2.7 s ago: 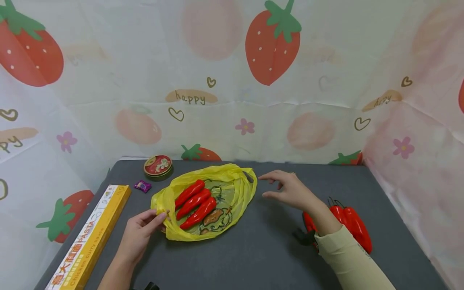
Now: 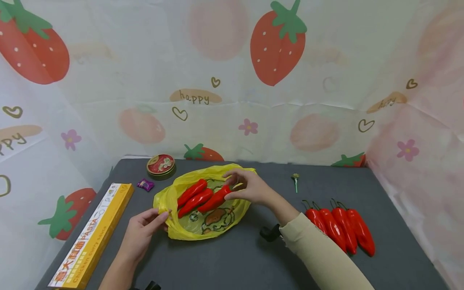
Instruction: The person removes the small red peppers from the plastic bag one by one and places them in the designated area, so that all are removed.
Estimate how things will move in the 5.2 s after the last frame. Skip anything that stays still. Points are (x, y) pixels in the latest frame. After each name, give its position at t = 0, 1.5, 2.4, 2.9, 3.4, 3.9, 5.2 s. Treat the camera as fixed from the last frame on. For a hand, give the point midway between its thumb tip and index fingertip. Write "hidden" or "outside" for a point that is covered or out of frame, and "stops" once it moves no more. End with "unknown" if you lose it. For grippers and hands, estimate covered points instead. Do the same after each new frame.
small red pepper: (215, 199) (282, 220) (301, 226) (302, 230) (302, 231) (306, 230) (303, 224)
right hand: (222, 185) (271, 198) (286, 204) (287, 206) (286, 214) (288, 208) (220, 180)

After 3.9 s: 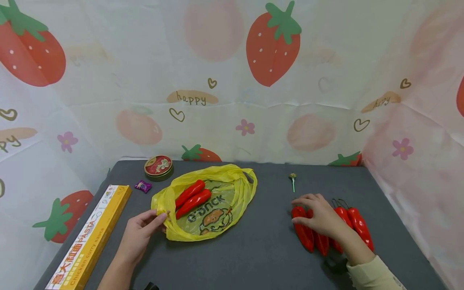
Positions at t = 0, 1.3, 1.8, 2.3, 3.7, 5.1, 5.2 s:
small red pepper: (194, 202) (194, 202) (194, 202) (194, 203) (216, 191) (274, 214) (277, 218)
right hand: (285, 207) (218, 180) (204, 184) (200, 192) (218, 166) (264, 192) (267, 195)

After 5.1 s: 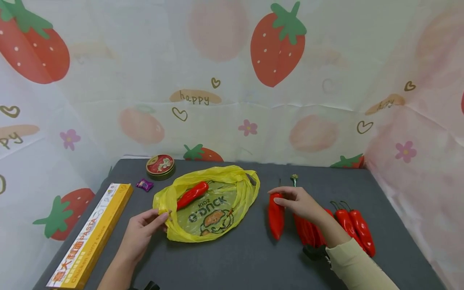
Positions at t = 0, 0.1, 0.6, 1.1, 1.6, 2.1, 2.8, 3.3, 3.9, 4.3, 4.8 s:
small red pepper: (276, 216) (280, 219) (289, 226) (292, 229) (289, 223) stops
right hand: (266, 192) (269, 196) (276, 202) (277, 205) (278, 200) (260, 191) (223, 185) (201, 186) (196, 189) (195, 188) (202, 188)

